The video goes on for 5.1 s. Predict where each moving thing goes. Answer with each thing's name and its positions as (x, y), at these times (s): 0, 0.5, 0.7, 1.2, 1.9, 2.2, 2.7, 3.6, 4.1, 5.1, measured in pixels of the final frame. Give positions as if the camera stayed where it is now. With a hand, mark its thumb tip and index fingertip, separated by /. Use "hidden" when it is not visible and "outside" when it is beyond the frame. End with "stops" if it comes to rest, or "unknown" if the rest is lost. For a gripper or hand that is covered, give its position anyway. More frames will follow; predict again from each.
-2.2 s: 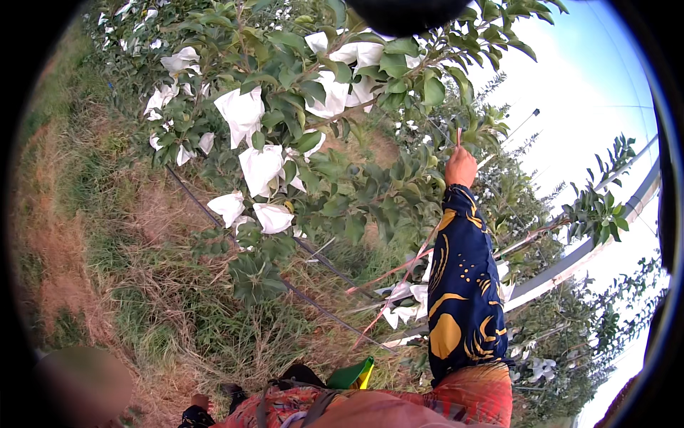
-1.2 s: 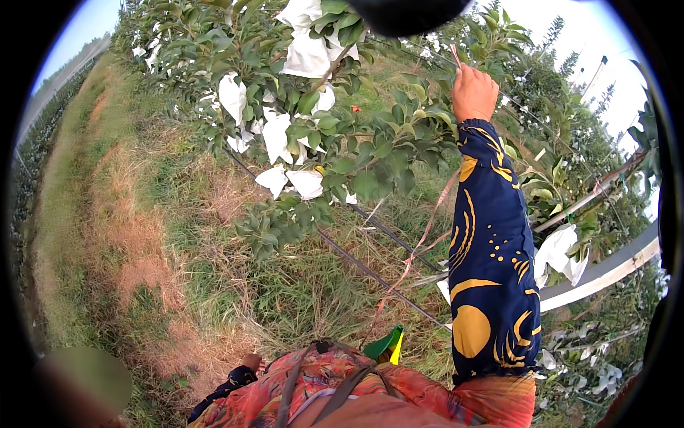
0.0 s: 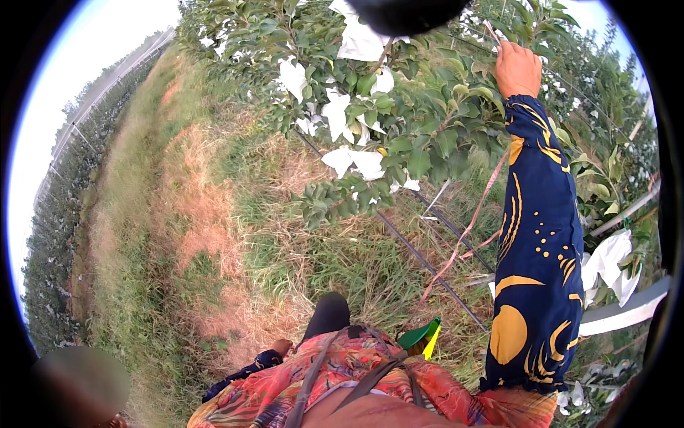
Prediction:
pink plastic twine: (477, 212) (483, 203) (480, 208) (483, 203) (485, 202) (494, 189) (496, 187) (535, 130) (546, 120) (525, 193)
leafy apple branch with bagged fruit: (385, 37) (385, 37) (385, 37) (385, 37) outside outside outside outside outside outside
left hand: (290, 354)/(290, 348) (300, 322)/(301, 321) (316, 281)/(319, 278) (382, 161)/(395, 151) (409, 13)/(410, 8) (425, 20)/(419, 13) (425, 31)/(423, 25) (421, 54)/(422, 52) (431, 57)/(430, 45) (425, 88)/(424, 71)
right hand: (499, 48)/(503, 41) (503, 50)/(507, 42) (514, 51)/(517, 45) (517, 55)/(521, 49) (518, 58)/(522, 54) (518, 58)/(523, 53) (518, 60)/(522, 55) outside unknown

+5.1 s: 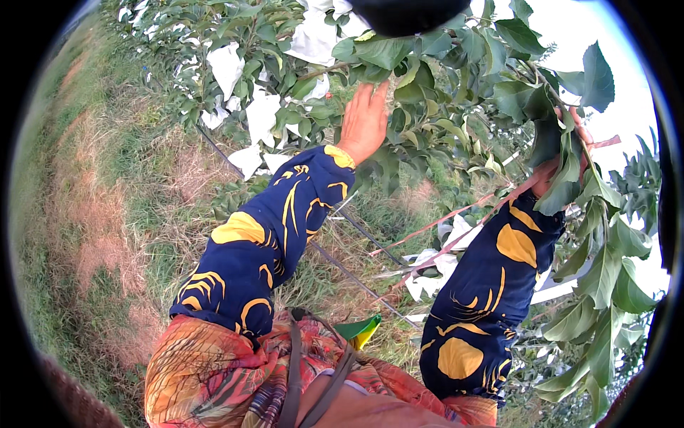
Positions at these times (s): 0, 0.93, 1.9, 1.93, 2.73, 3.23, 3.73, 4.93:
pink plastic twine: (470, 231) (415, 271) (483, 244) (482, 243) (471, 257) (493, 226) (480, 208) (486, 212)
leafy apple branch with bagged fruit: (460, 51) (446, 35) (442, 45) (445, 45) (437, 58) (519, 76) (492, 42) (528, 53)
left hand: (377, 111)/(381, 95) (565, 247)/(587, 241) (290, 104)/(296, 88) (286, 106)/(293, 89) (272, 91)/(281, 86) (411, 128)/(436, 122) (568, 140)/(582, 139) (575, 116)/(598, 104)
right hand: (581, 149)/(574, 125) (584, 132)/(563, 102) (601, 161)/(596, 141) (600, 160)/(595, 138) (605, 165)/(598, 144) (581, 146)/(570, 125) (576, 147)/(568, 121) (584, 138)/(578, 122)

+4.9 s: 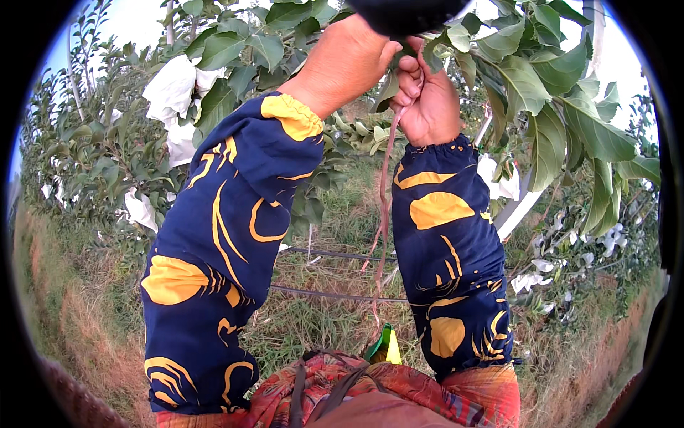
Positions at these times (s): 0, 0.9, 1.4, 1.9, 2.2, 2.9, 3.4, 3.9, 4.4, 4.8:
pink plastic twine: (384, 190) (387, 191) (391, 182) (397, 175) (403, 172) (398, 167) (355, 205) (367, 228) (362, 226) (376, 217)
leafy apple branch with bagged fruit: (315, 30) (311, 36) (298, 37) (307, 42) (290, 38) (293, 37) (283, 41) (302, 43) (282, 40) (293, 40)
left hand: (392, 42)/(401, 8) (389, 39)/(392, 26) (387, 32)/(396, 17) (390, 61)/(402, 44) (383, 69)/(397, 52) (370, 86)/(379, 74) (372, 126)/(378, 112) (381, 122)/(389, 112) (361, 84)/(365, 74) (393, 82)/(398, 80)
right hand: (426, 49)/(409, 41) (408, 42)/(403, 37) (398, 33)/(385, 28) (413, 36)/(392, 36) (404, 40)/(389, 38) (410, 56)/(383, 58) (399, 56)/(371, 52) (418, 47)/(371, 36) (411, 47)/(382, 43) (396, 41)/(378, 44)

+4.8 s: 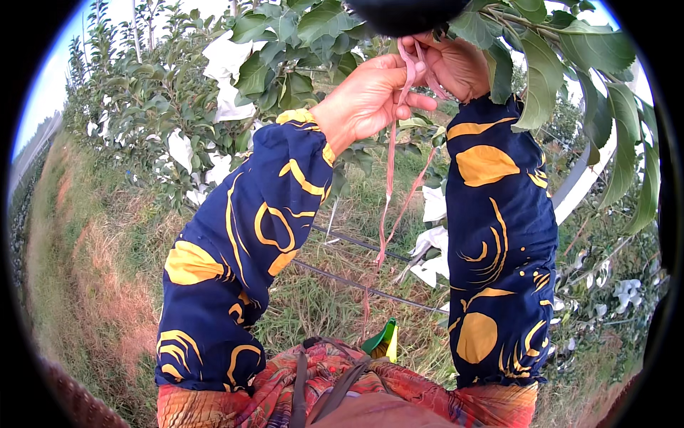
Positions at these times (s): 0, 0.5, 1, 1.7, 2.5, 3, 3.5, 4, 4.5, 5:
pink plastic twine: (389, 187) (396, 180) (397, 180) (410, 176) (438, 149) (441, 158) (445, 160) (465, 166) (463, 166) (449, 169)
leafy apple branch with bagged fruit: (337, 21) (329, 18) (311, 7) outside outside outside outside outside outside outside
left hand: (419, 66)/(426, 67) (415, 54)/(416, 61) (393, 25)/(399, 22) (406, 25)/(416, 19) (460, 10)/(460, 5) (471, 15)/(476, 6) (473, 19)/(479, 16) (467, 26)/(467, 21) (456, 24)/(456, 29) (442, 8)/(444, 10)
right hand: (425, 32)/(410, 33) (416, 26)/(402, 19) (419, 20)/(412, 15) (419, 13)/(418, 15) (463, 28)/(464, 30) (465, 36)/(469, 35) (469, 43)/(468, 38) (474, 36)/(478, 36) (466, 28)/(465, 26) (462, 17)/(460, 21)

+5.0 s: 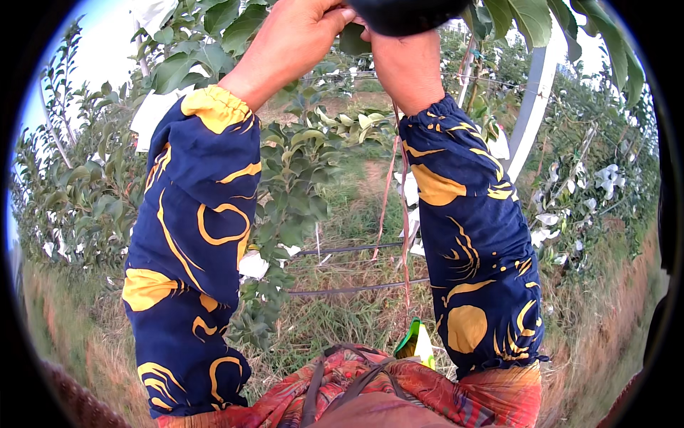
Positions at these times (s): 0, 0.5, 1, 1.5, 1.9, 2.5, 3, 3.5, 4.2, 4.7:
pink plastic twine: (404, 182) (380, 176) (387, 174) (387, 168) (349, 96) (349, 127) (365, 141) (380, 159) (368, 150) (361, 143)
leafy apple branch with bagged fruit: (240, 21) (226, 29) (207, 30) (192, 24) (193, 3) outside (203, 9) (262, 45) (254, 53) (243, 39)
left hand: (343, 12)/(346, 13) (342, 19)/(344, 26) (330, 2)/(336, 10) outside (337, 7)/(349, 33) outside outside (380, 57)/(380, 64) (360, 66)/(355, 71) (316, 38)/(326, 44)
right hand: (368, 15)/(367, 18) (355, 30)/(361, 29) (355, 33)/(363, 44) (347, 54)/(326, 71) (345, 97)/(332, 114) (359, 175)/(353, 183) (385, 234)/(381, 236) (385, 211)/(386, 216) (371, 205)/(370, 212) (384, 214)/(379, 212)

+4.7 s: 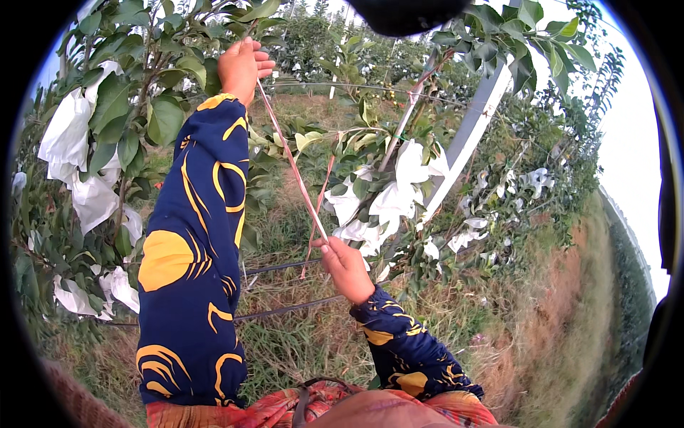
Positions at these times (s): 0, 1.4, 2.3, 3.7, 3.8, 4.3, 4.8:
pink plastic twine: (295, 171) (298, 199) (304, 198) hidden hidden hidden (319, 258)
leafy apple branch with bagged fruit: (171, 37) (166, 95) (152, 142) hidden hidden hidden (138, 183)
left hand: (254, 41)/(263, 49) (293, 93)/(290, 94) (295, 96)/(298, 94) unknown
right hand: (322, 249)/(316, 246) (468, 383)/(441, 372) (503, 421)/(443, 420) (303, 398)/(307, 397) (304, 400)/(310, 398) (318, 397)/(317, 389) (320, 346)/(311, 335)

